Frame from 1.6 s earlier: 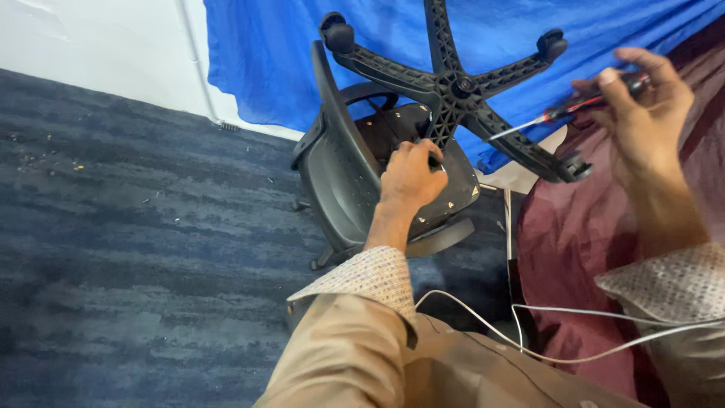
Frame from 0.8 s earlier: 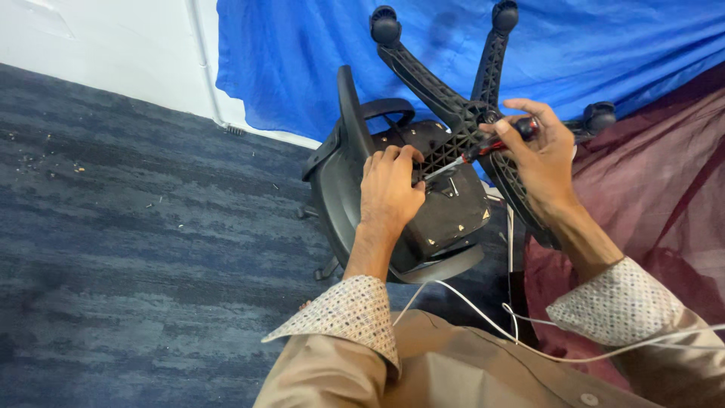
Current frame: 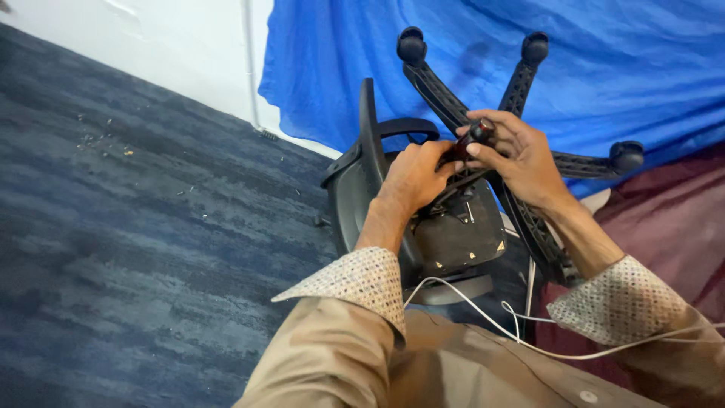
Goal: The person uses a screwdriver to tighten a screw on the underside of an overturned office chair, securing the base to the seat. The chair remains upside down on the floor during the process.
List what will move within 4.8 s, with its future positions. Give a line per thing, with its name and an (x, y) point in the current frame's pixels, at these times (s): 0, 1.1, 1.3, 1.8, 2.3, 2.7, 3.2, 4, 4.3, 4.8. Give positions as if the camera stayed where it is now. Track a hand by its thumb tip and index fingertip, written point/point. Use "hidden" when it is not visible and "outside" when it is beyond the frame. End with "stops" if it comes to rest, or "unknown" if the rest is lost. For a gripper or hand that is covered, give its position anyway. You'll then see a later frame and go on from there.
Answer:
red and black screwdriver: (459, 148) (459, 153) (459, 150) (467, 156) (468, 164) (472, 165) (468, 161) (474, 169) (474, 164) (475, 161)
left hand: (464, 162)/(458, 145) (461, 171)/(446, 147) (463, 172)/(443, 157) (473, 179)/(451, 159) (479, 188)/(459, 162) (481, 184)/(469, 158) (471, 173)/(464, 153) (478, 190)/(460, 167) (475, 177)/(467, 159) (472, 180)/(465, 162)
right hand: (474, 150)/(472, 119) (468, 150)/(470, 122) (457, 145)/(472, 129) (467, 147)/(485, 136) (476, 162)/(485, 139) (484, 169)/(480, 147) (481, 158)/(477, 133) (475, 159)/(496, 152) (487, 162)/(483, 138) (485, 162)/(482, 140)

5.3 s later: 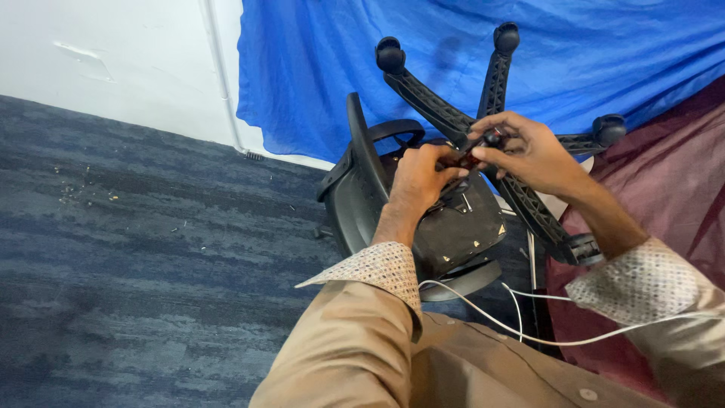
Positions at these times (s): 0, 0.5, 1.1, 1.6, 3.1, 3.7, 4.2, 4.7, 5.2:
right hand: (478, 153)/(479, 134) (473, 151)/(481, 135) (474, 151)/(478, 129) (469, 144)/(489, 133) (471, 141)/(490, 139) (468, 138)/(492, 137) (463, 138)/(487, 129) (469, 137)/(491, 130) (472, 142)/(479, 120)

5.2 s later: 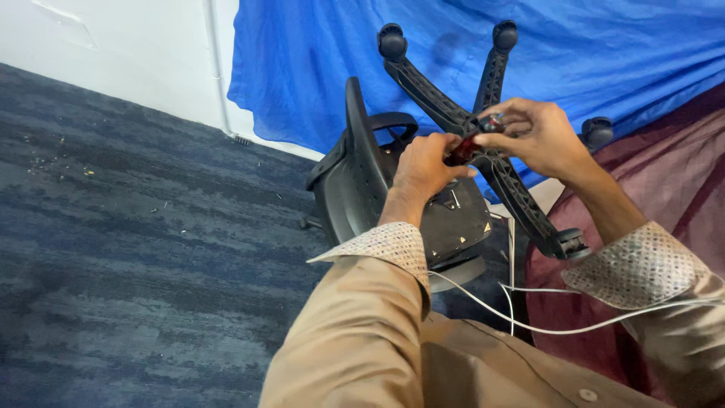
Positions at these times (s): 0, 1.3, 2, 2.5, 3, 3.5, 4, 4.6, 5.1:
right hand: (477, 139)/(484, 119) (472, 132)/(492, 124) (487, 141)/(483, 119) (484, 142)/(483, 117) (488, 142)/(484, 119) (483, 141)/(481, 117) (471, 135)/(479, 120) (476, 135)/(481, 118) (473, 124)/(492, 119)

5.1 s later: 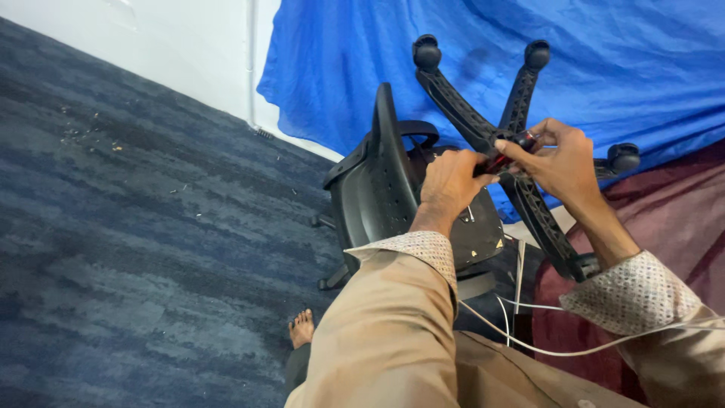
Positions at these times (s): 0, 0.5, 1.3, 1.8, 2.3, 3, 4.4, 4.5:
left hand: (496, 181)/(486, 162) (501, 180)/(484, 158) (494, 171)/(474, 151) (497, 170)/(486, 148) (499, 174)/(481, 149) (498, 178)/(484, 165) (493, 172)/(477, 158) (494, 177)/(474, 162)
right hand: (502, 143)/(522, 140) (499, 143)/(514, 128) (495, 141)/(520, 126) (503, 141)/(525, 130) (508, 140)/(525, 132) (507, 138)/(514, 137) (505, 146)/(511, 122) (502, 143)/(523, 131)

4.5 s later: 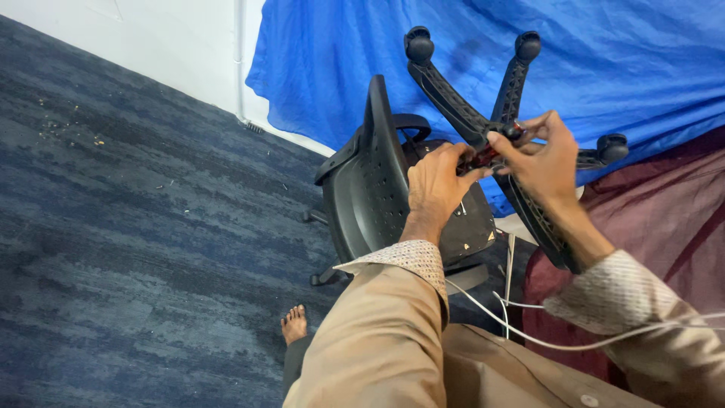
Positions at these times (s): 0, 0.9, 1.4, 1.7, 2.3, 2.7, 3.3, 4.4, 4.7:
left hand: (488, 172)/(468, 156) (488, 173)/(474, 155) (486, 172)/(477, 158) (489, 171)/(473, 163) (484, 174)/(472, 163) (492, 173)/(475, 160) (485, 174)/(473, 162) (491, 180)/(475, 161) (486, 183)/(475, 170)
right hand: (496, 138)/(517, 125) (506, 148)/(506, 124) (506, 147)/(507, 126) (492, 139)/(509, 127) (511, 146)/(508, 125) (501, 143)/(509, 125) (512, 148)/(509, 128) (509, 159)/(506, 140) (495, 151)/(499, 141)

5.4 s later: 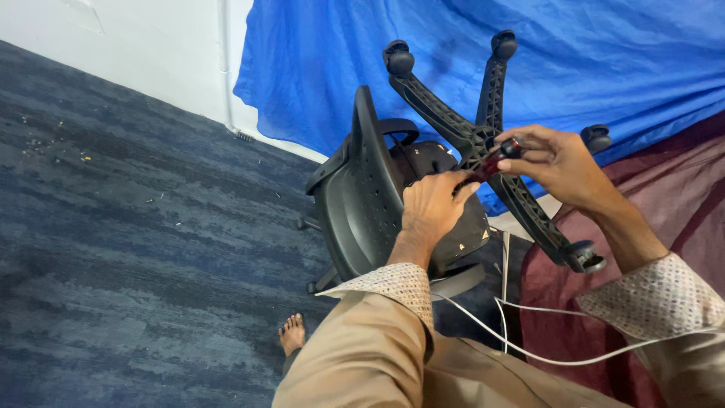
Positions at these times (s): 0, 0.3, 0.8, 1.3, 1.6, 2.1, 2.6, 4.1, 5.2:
red and black screwdriver: (487, 167) (486, 168) (483, 168) (481, 165) (482, 167) (483, 170) (481, 169) (475, 156) (477, 156)
left hand: (479, 186)/(472, 175) (489, 183)/(468, 168) (487, 182)/(470, 170) (488, 177)/(469, 167) (488, 186)/(471, 163) (483, 188)/(468, 169) (488, 187)/(469, 155) (476, 169)/(462, 160) (474, 169)/(463, 158)
right hand: (507, 164)/(504, 142) (492, 151)/(507, 141) (490, 149)/(511, 149) (491, 149)/(505, 139) (499, 157)/(501, 134) (497, 161)/(502, 139) (494, 156)/(507, 140) (489, 147)/(488, 123) (487, 144)/(488, 117)

